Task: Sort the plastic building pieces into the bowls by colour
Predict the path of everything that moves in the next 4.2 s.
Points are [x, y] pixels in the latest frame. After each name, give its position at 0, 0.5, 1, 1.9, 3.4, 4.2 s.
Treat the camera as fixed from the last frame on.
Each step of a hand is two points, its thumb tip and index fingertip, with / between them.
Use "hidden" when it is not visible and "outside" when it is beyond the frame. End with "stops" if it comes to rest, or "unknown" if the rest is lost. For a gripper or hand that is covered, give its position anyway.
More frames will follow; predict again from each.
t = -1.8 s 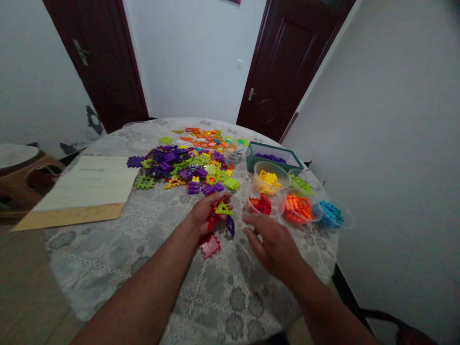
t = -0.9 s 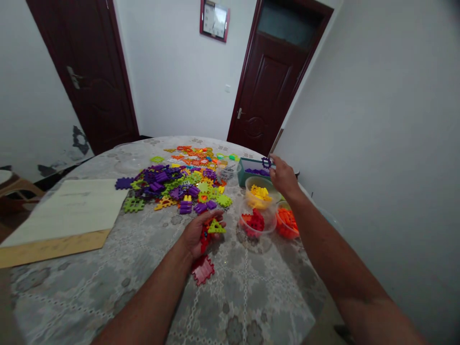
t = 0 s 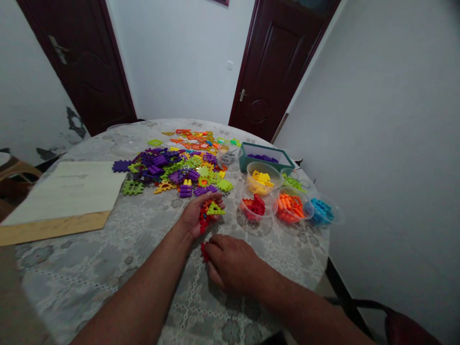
red square piece: [205, 252] [261, 190] [252, 198] hidden hidden hidden
orange ring piece: hidden hidden hidden [212, 205] [216, 211] [278, 217]
left hand: [213, 194]/[219, 195] [213, 195]/[220, 195] [212, 195]/[220, 195] [212, 199]/[219, 192] [216, 194]/[223, 199] [212, 206]/[218, 195]
right hand: [209, 266]/[208, 257] [269, 194]/[263, 195] [266, 197]/[256, 195] [228, 212]/[219, 206] [223, 211]/[215, 200] [287, 221]/[282, 216]

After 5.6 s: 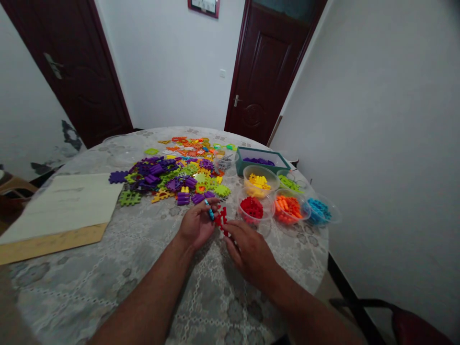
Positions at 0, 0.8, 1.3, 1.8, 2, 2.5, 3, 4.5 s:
blue building piece: [210, 211] [223, 210] [262, 204] [332, 203] hidden hidden hidden hidden
bunch of red pieces: [222, 221] hidden hidden [208, 213] [208, 213] [208, 213] [205, 214] hidden
left hand: [212, 207]/[215, 200] [222, 203]/[221, 202] [218, 201]/[218, 199] [198, 192]/[193, 190] [197, 195]/[190, 192] [198, 200]/[195, 191] [213, 227]/[201, 195] [208, 193]/[201, 187]
right hand: [228, 238]/[219, 227] [234, 227]/[225, 217] [266, 216]/[260, 210] [339, 214]/[332, 206] [337, 220]/[331, 214] [287, 240]/[278, 231] [211, 185]/[214, 174] [215, 188]/[208, 193]

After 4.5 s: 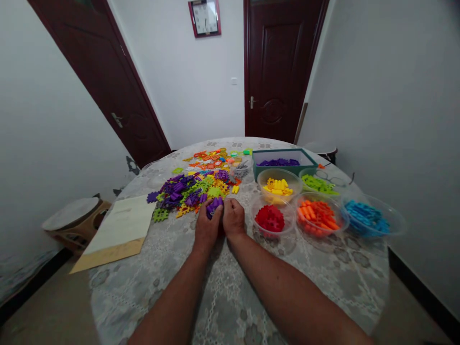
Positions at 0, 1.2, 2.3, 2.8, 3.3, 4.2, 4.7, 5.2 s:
handful of mixed pieces: [215, 206] [214, 208] [205, 211] [200, 208] [201, 209] [204, 210] stops
lime green gear piece: hidden hidden [224, 205] [219, 206] [237, 215] [268, 192] hidden hidden
left hand: [219, 206]/[214, 200] [222, 211]/[217, 201] [204, 204]/[200, 195] [200, 204]/[199, 198] unknown
right hand: [227, 199]/[221, 205] [226, 196]/[222, 199] [231, 198]/[228, 197] [222, 203]/[220, 198] [235, 210]/[235, 205] [272, 191]/[267, 183] [306, 217]/[295, 205] [279, 231]/[272, 226]

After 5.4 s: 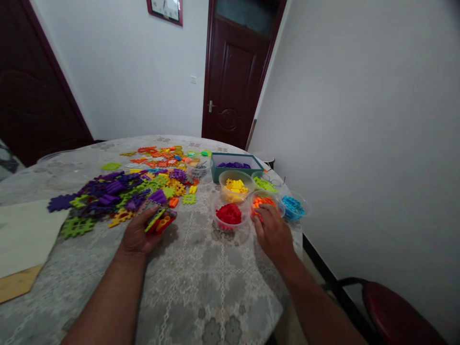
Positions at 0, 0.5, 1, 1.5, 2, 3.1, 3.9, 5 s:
handful of mixed pieces: [159, 216] [159, 215] [160, 214] [162, 215] [161, 216] [161, 216] [167, 222] [169, 226]
purple ridged block: hidden hidden hidden hidden hidden [153, 203] [169, 202] [195, 189]
left hand: [161, 208]/[161, 206] [162, 208]/[160, 207] [163, 207]/[161, 206] [163, 208]/[162, 205] [163, 207]/[161, 209] [154, 209]/[165, 203] [167, 208]/[169, 203] [173, 212]/[176, 198]
right hand: [257, 218]/[252, 212] [259, 218]/[257, 218] [292, 213]/[290, 207] [290, 212]/[288, 210] [241, 228]/[236, 222] [176, 205]/[175, 204] [209, 179]/[206, 179] [199, 186]/[194, 186]

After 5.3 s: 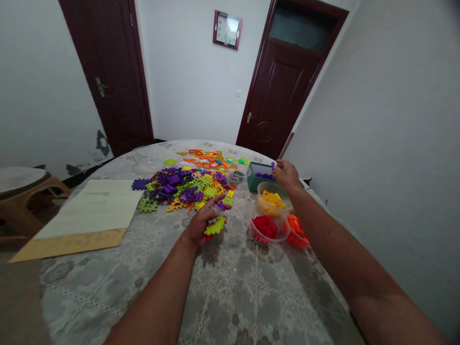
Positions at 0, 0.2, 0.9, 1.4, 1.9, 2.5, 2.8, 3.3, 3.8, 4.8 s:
purple ridged block: [221, 206] [222, 206] [227, 197] hidden hidden hidden hidden hidden hidden hidden
small grey piece: hidden hidden [221, 214] [220, 213] [219, 205] [249, 171] hidden hidden hidden hidden
lime green round gear: [215, 226] [216, 227] [216, 223] [216, 224] [213, 220] [213, 218] [214, 216] [220, 210] [296, 186] hidden
red square piece: hidden hidden hidden hidden hidden hidden hidden hidden [221, 214] [245, 211]
left hand: [220, 212]/[223, 195] [222, 214]/[222, 193] [221, 211]/[225, 202] [222, 205]/[221, 211] [216, 200]/[219, 210] [215, 200]/[215, 208] [213, 200]/[215, 207] [216, 202]/[220, 205] [211, 202]/[217, 204] [212, 202]/[221, 204]
right hand: [270, 167]/[269, 163] [252, 184]/[247, 181] [233, 197]/[230, 193] [250, 180]/[247, 174] [225, 203]/[219, 204] [245, 172]/[245, 167] [229, 206]/[222, 200] [224, 214]/[221, 216] [300, 189]/[300, 188] [250, 213]/[243, 203]

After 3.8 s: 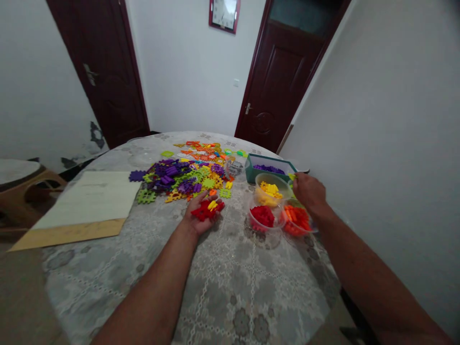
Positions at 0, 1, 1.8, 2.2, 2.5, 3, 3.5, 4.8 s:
red square piece: [218, 205] [241, 201] [264, 213] [264, 213] [264, 213] [264, 213] hidden hidden
small yellow block: [212, 205] [215, 206] [218, 206] [221, 218] [246, 202] hidden hidden hidden
red gear piece: [201, 212] [203, 213] [207, 213] [211, 211] [209, 210] [210, 211] [210, 211] [214, 209]
left hand: [208, 193]/[214, 195] [209, 193]/[218, 195] [213, 194]/[226, 194] [215, 193]/[228, 196] [213, 193]/[225, 195] [214, 194]/[224, 197] [215, 194]/[223, 197] [215, 202]/[222, 194]
right hand: [296, 180]/[296, 179] [247, 203]/[240, 193] [220, 219]/[214, 208] [222, 220]/[221, 216] [245, 202]/[243, 200] [272, 205]/[270, 201] [266, 207]/[262, 207] [263, 202]/[259, 199]

